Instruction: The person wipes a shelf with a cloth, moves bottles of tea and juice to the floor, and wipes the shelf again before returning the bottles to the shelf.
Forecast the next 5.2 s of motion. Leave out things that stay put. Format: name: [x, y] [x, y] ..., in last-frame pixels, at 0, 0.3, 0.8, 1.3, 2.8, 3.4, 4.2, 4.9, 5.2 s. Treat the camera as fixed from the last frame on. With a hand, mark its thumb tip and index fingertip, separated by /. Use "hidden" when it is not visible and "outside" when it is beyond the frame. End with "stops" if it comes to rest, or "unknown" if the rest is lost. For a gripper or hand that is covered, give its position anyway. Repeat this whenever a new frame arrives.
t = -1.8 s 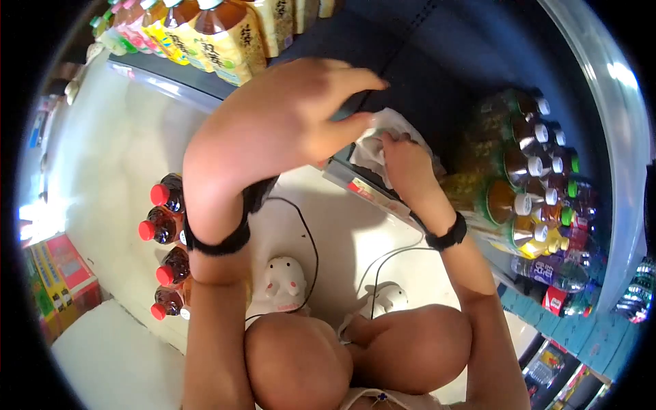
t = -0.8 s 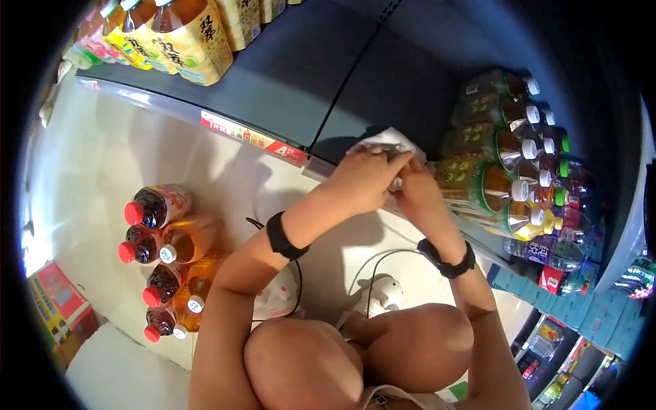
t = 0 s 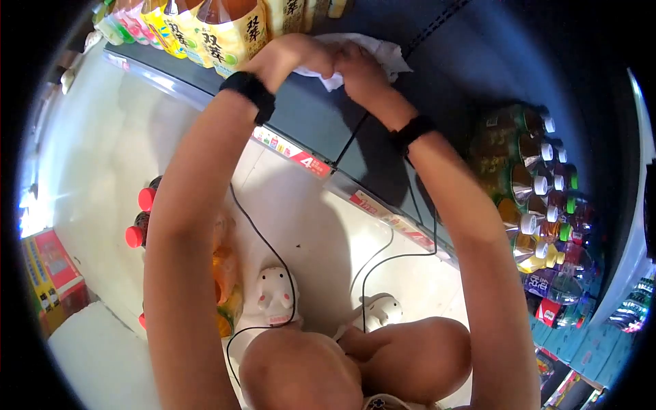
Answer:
white cloth: [359, 56] [377, 39] [393, 56] [452, 115] [373, 132] [406, 154] [556, 222] stops
left hand: [327, 74]/[331, 63] [355, 48]/[361, 40] [366, 63]/[371, 58] [433, 120]/[439, 117] [322, 181]/[333, 160] [377, 189]/[401, 160] [106, 327]/[98, 301] [197, 375]/[195, 370] [198, 349]/[192, 338]
right hand: [336, 69]/[327, 52] [351, 44]/[345, 25] [379, 56]/[382, 37] [469, 108]/[466, 103] [361, 171]/[361, 143] [408, 195]/[412, 164] [574, 230]/[588, 222] [210, 251]/[175, 237] [179, 257]/[174, 248]

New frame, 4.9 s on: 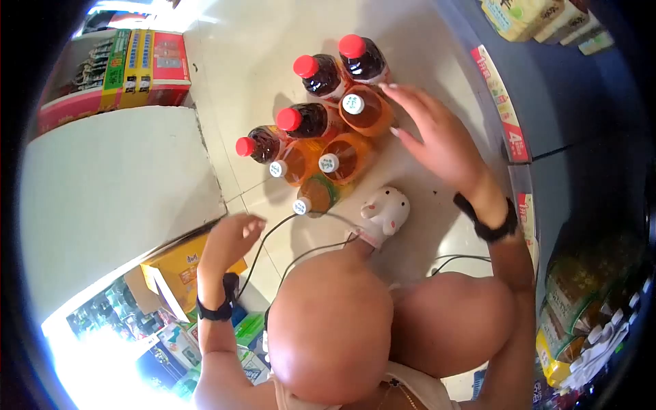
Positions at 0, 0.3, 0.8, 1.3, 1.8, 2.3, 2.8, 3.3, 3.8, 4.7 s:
orange-label tea bottle with white cap: [367, 111] [364, 109] [414, 132] [563, 228] [590, 249] [600, 248] [591, 247] stops
left hand: [257, 226]/[259, 221] [288, 205]/[291, 192] [353, 217]/[371, 188] [500, 249]/[560, 191] [573, 252]/[601, 220] [588, 257]/[614, 227] [574, 238]/[599, 222] [428, 109]/[473, 72] [280, 183]/[273, 165] [319, 250]/[318, 238]
right hand: [403, 132]/[384, 92] [344, 115]/[347, 103] [418, 108]/[434, 102] [611, 252]/[632, 249] [629, 255]/[636, 243] [620, 275]/[635, 254] [616, 264]/[632, 249] [619, 267]/[631, 257] [620, 268]/[630, 258] [621, 271]/[628, 262]

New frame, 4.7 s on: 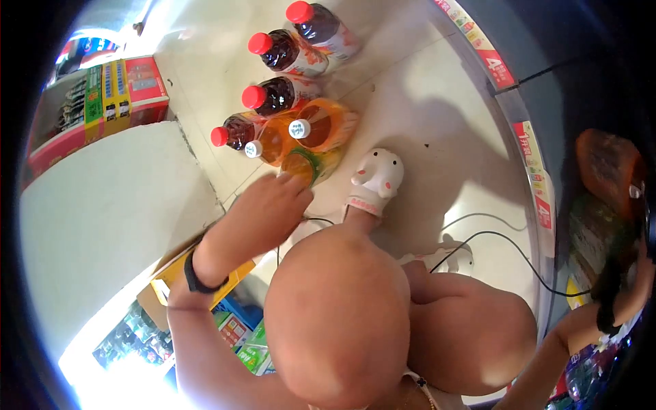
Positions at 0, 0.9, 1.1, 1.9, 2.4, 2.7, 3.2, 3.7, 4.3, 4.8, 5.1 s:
orange-label tea bottle with white cap: [610, 169] [617, 172] [630, 160] hidden hidden hidden hidden hidden hidden hidden hidden
orange-label tea bottle with white cap: [323, 124] [323, 124] [323, 124] [323, 124] [323, 124] [323, 124] [325, 120] [365, 105] [605, 162] [614, 157] [612, 156]
left hand: [300, 219]/[296, 205] [604, 187]/[618, 131] [625, 172]/[626, 124] unknown

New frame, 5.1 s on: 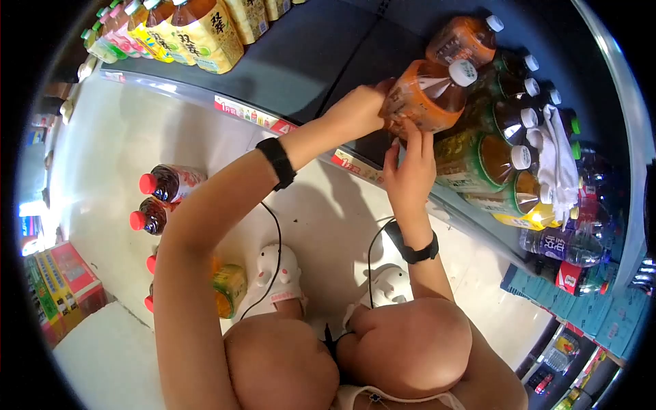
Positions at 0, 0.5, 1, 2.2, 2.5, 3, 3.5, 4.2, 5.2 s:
orange-label tea bottle with white cap: [425, 99] [460, 66] stops
orange-label tea bottle with white cap: hidden hidden hidden [194, 275] [182, 279] [237, 227] [412, 129] [432, 115] [454, 94]
left hand: [394, 119]/[393, 91] [433, 80]/[428, 76] [238, 43]/[272, 30] [183, 291]/[175, 288] [172, 292]/[162, 277] [194, 257]/[197, 207] [442, 117]/[448, 97] [417, 134]/[412, 74] [429, 118]/[422, 72]
right hand: [397, 147]/[408, 117] [408, 106]/[440, 78] [352, 151]/[340, 125] [223, 227]/[215, 225] [224, 226]/[218, 221] [254, 251]/[227, 176] [392, 144]/[451, 107] [388, 166]/[394, 142] [390, 143]/[414, 119]

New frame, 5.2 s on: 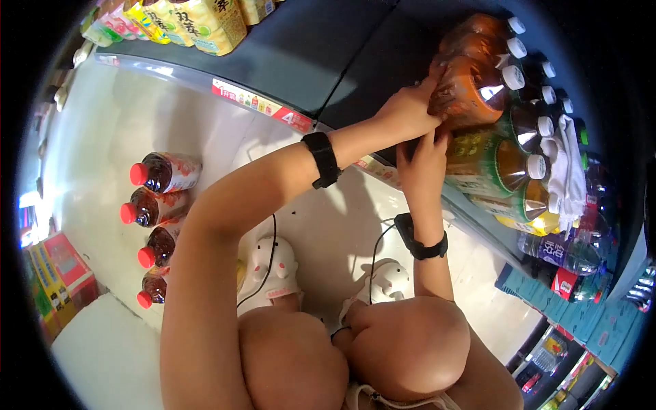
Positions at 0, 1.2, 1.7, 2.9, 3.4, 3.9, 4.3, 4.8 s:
green-label tea bottle with white cap: [222, 286] [222, 286] [222, 286] [400, 164] [446, 127] [448, 127] [445, 126] [439, 124]
dark drink bottle with red cap: [168, 172] [171, 173] [197, 169] [185, 167] stops
left hand: [444, 116]/[440, 67] [157, 166]/[147, 154] [184, 163]/[175, 140] [345, 203]/[383, 114] [426, 147]/[422, 93] [423, 147]/[423, 92] [434, 148]/[432, 94] [429, 149]/[426, 92]
right hand: [401, 139]/[429, 116] [211, 179]/[197, 170] [221, 300]/[201, 291] [430, 186]/[445, 165] [482, 122]/[500, 100] [488, 129]/[504, 106] [526, 104]/[543, 88] [505, 113]/[514, 72]

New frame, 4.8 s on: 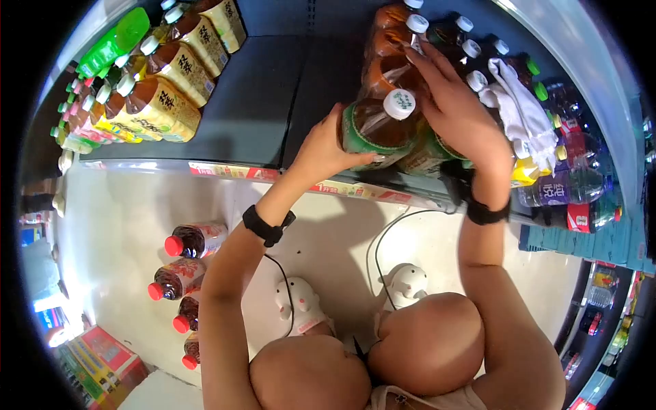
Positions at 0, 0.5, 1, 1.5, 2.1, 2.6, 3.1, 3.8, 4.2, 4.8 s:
orange-label tea bottle with white cap: [395, 15] [396, 23] [397, 26] [394, 38] [388, 39] [388, 39] [388, 39] [387, 41] [387, 42] [381, 58]
orange-label tea bottle with white cap: [392, 43] [392, 43] [392, 43] [392, 64] [389, 66] [389, 66] [389, 66] [389, 66] [390, 67] [389, 90]
orange-label tea bottle with white cap: [390, 78] [390, 78] [390, 78] [394, 111] [381, 120] [381, 120] [381, 120] [381, 120] [385, 118] [395, 142]
green-label tea bottle with white cap: [379, 129] [293, 98] [286, 96] stops
left hand: [373, 156]/[352, 108] [295, 115]/[273, 81] [289, 114]/[266, 81] [286, 113]/[257, 70] [268, 111]/[237, 75] [417, 231]/[417, 173] [433, 210]/[417, 153] [366, 175]/[340, 132] [376, 153]/[347, 101] [384, 177]/[352, 124]
right hand: [419, 92]/[408, 51] [408, 3]/outside [396, 4]/[410, 5] [398, 21]/[420, 24] [445, 66]/[444, 44] [459, 138]/[457, 123] [459, 130]/[468, 109] [389, 27]/[419, 36] [394, 33]/[421, 38] [392, 46]/[422, 50]

